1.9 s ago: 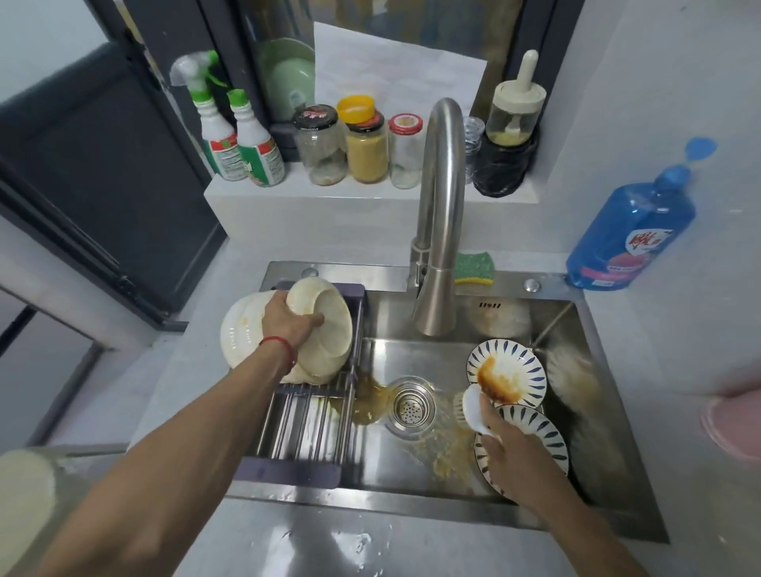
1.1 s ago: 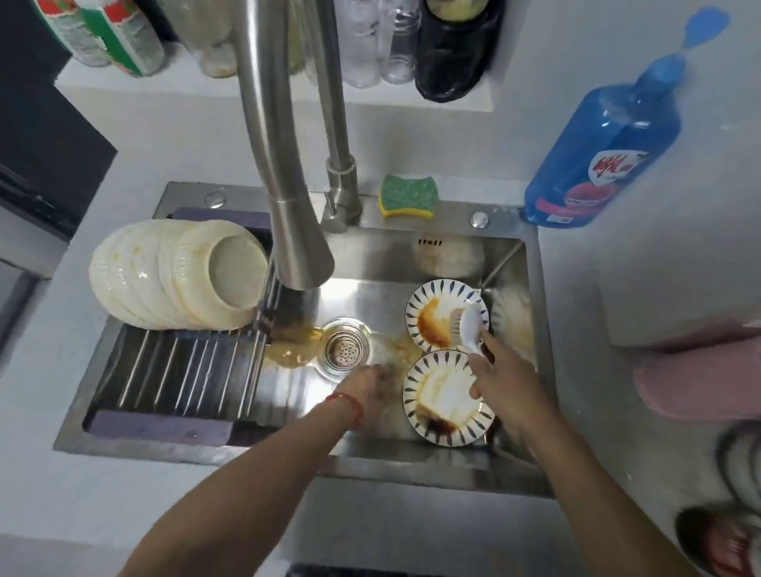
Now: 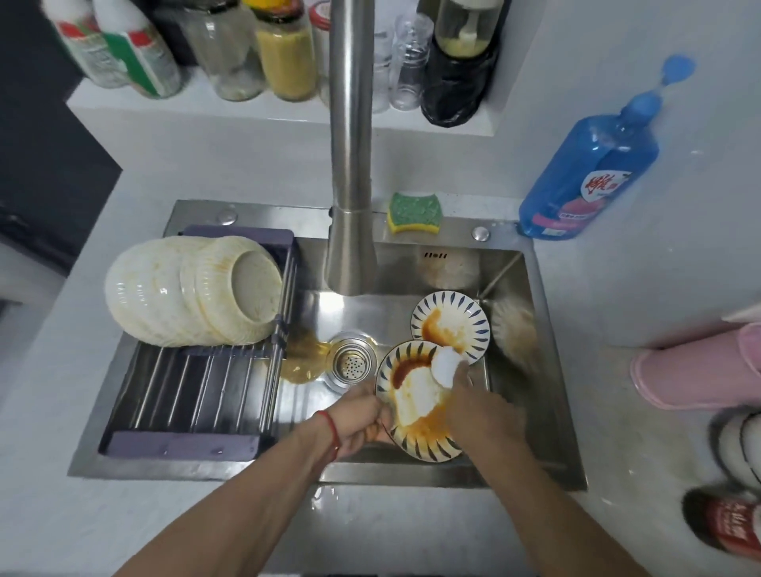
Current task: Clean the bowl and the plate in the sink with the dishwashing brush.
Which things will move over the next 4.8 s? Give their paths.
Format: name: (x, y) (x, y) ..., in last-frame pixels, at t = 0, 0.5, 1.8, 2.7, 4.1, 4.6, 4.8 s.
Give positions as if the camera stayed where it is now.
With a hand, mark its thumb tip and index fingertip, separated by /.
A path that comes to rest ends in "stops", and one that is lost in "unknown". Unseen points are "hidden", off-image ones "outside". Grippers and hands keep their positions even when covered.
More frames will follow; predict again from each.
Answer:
larger blue-striped plate: (424, 401) (427, 371) (402, 365) (380, 362) (391, 373) stops
white dishwashing brush: (447, 368) (385, 352) (425, 353) (390, 392) (388, 352) (398, 348) (420, 356)
left hand: (390, 432)/(406, 397) (395, 417)/(410, 375) (377, 399)/(385, 348) (355, 398)/(370, 346) (357, 402)/(383, 353) (362, 408)/(383, 365) (364, 405)/(388, 355)
right hand: (456, 399)/(463, 354) (399, 399)/(400, 338) (448, 387)/(438, 332) (419, 444)/(405, 376) (418, 395)/(409, 335) (424, 391)/(418, 333) (438, 399)/(437, 341)

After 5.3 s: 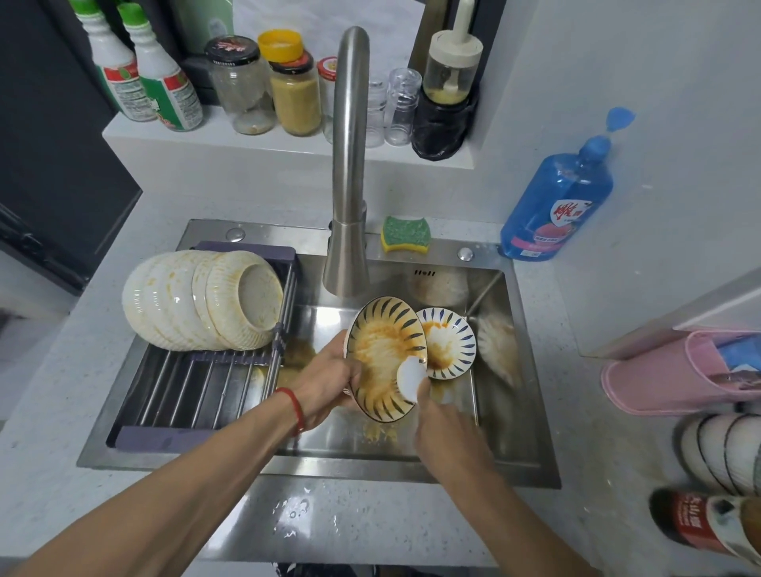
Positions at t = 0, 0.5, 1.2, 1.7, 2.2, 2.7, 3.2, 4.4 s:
larger blue-striped plate: (385, 359) (386, 373) (402, 355) (388, 359) (380, 373) (373, 369) (363, 363) (350, 352)
white dishwashing brush: (411, 378) (439, 333) (474, 331) (405, 340) (411, 335) (433, 352) (428, 345) (415, 357)
left hand: (357, 389)/(380, 343) (349, 388)/(364, 344) (374, 329)/(378, 339) (393, 361)/(381, 341) (388, 379)/(380, 350) (379, 377)/(368, 346) (360, 368)/(347, 338) (357, 353)/(350, 343)
right hand: (427, 415)/(425, 368) (447, 359)/(453, 328) (436, 363)/(446, 359) (433, 369)/(426, 312) (432, 367)/(422, 312) (440, 369)/(431, 329) (436, 364)/(428, 325) (431, 396)/(423, 333)

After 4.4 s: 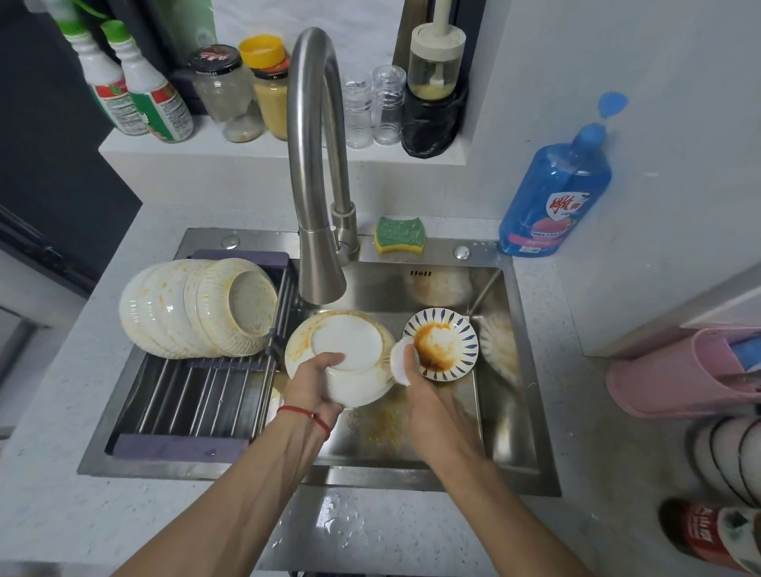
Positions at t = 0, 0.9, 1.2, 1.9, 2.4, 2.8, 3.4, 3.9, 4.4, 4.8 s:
larger blue-striped plate: (340, 357) (345, 364) (356, 369) (347, 352) (357, 364) (355, 368) (373, 367) (391, 363) (361, 376) (358, 375)
white dishwashing brush: (402, 362) (391, 375) (378, 344) (368, 372) (389, 340) (374, 348) (442, 327) (466, 344) (387, 341) (397, 335)
left hand: (345, 359)/(340, 348) (355, 367)/(333, 351) (373, 384)/(353, 344) (348, 373)/(340, 323) (359, 380)/(356, 331) (358, 382)/(353, 334) (374, 377)/(376, 337) (392, 380)/(380, 339) (376, 385)/(378, 347) (367, 392)/(371, 348)
right hand: (418, 402)/(410, 337) (412, 415)/(399, 347) (392, 372)/(386, 317) (395, 411)/(372, 344) (409, 376)/(395, 313) (398, 391)/(381, 325) (402, 366)/(455, 299) (433, 346)/(439, 339) (413, 376)/(396, 316) (417, 364)/(402, 311)

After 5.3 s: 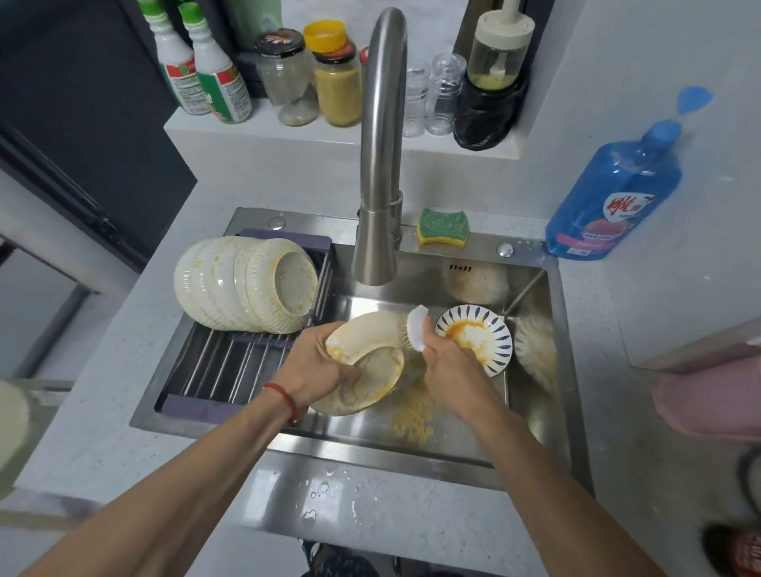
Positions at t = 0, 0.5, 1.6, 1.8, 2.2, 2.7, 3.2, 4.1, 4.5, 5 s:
larger blue-striped plate: (360, 363) (294, 365) (230, 393) stops
smaller blue-striped plate: (474, 340) (474, 340) (474, 340) (474, 340) (472, 341) (432, 365) (401, 370) (417, 365) (410, 374) (420, 372)
white dishwashing brush: (416, 330) (358, 330) (444, 342) (490, 337) (507, 336) (497, 347) (416, 342) (390, 338) (434, 406) (439, 355)
left hand: (354, 379)/(366, 333) (289, 384)/(289, 341) (296, 352)/(279, 335) (432, 365)/(435, 360) (463, 364)/(457, 363) (424, 366)/(404, 362) (376, 397)/(385, 359) (385, 399)/(406, 361) (377, 394)/(393, 374) (386, 395)/(404, 368)
right hand: (432, 354)/(424, 308) (378, 342)/(372, 305) (456, 357)/(449, 328) (496, 353)/(498, 325) (510, 355)/(516, 324) (501, 368)/(502, 336) (429, 369)/(428, 327) (406, 366)/(398, 320) (457, 422)/(435, 386) (456, 391)/(446, 342)

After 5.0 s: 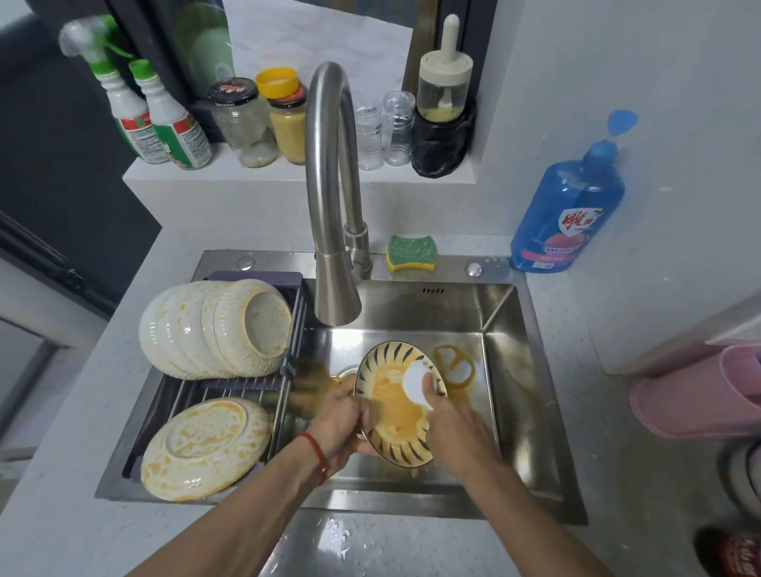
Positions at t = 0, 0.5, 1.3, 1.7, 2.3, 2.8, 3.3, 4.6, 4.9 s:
smaller blue-striped plate: (400, 403) (402, 405) (396, 387) (399, 391) (396, 385) (397, 381) (392, 391) (390, 381) (385, 382)
white dishwashing brush: (417, 383) (412, 377) (393, 405) (433, 380) (399, 423) (417, 414) (459, 356) (424, 344) (429, 342)
left hand: (366, 431)/(383, 400) (369, 434)/(389, 399) (361, 422)/(383, 380) (366, 421)/(387, 370) (362, 393)/(376, 373) (361, 379)/(378, 350) (361, 397)/(367, 367) (395, 385)/(390, 362) (387, 392)/(387, 361)
right hand: (437, 419)/(423, 368) (423, 399)/(416, 359) (425, 445)/(405, 387) (456, 417)/(445, 363) (447, 449)/(409, 393) (459, 444)/(426, 391) (461, 401)/(470, 345) (444, 375)/(434, 312) (443, 370)/(431, 310)

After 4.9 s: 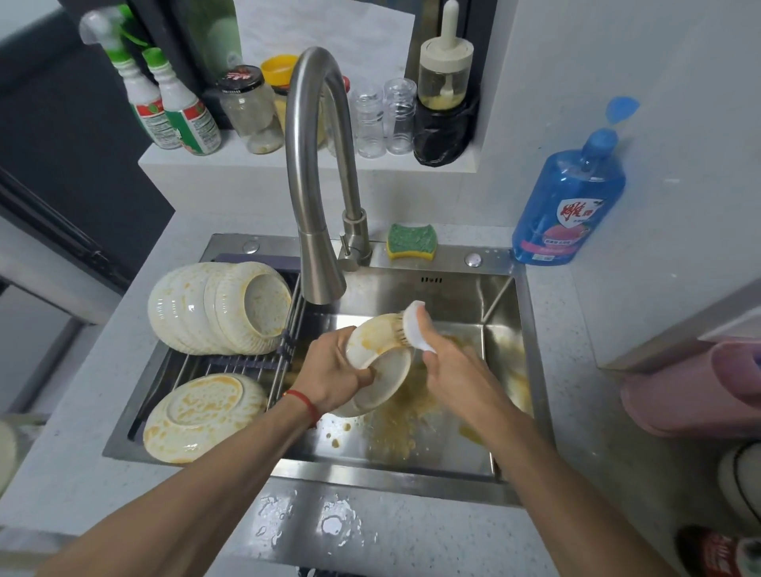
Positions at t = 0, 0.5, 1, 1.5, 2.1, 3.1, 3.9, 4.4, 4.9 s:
smaller blue-striped plate: (371, 364) (360, 370) (347, 365) (334, 355) (343, 350) (366, 352) (358, 359) (347, 361) (363, 362)
white dishwashing brush: (415, 327) (417, 340) (403, 338) (392, 352) (405, 349) (394, 328) (397, 363) (378, 376) (426, 350)
left hand: (373, 374)/(375, 345) (350, 389)/(358, 355) (326, 386)/(329, 352) (320, 376)/(331, 343) (344, 362)/(353, 340) (372, 364)/(361, 328) (362, 372)/(350, 336) (350, 370)/(341, 336) (359, 367)/(350, 332)
right hand: (427, 355)/(417, 296) (426, 356)/(419, 312) (415, 357)/(408, 309) (412, 383)/(400, 322) (421, 386)/(409, 323) (404, 350)/(396, 300) (406, 388)/(399, 331) (391, 401)/(382, 344) (421, 373)/(435, 319)

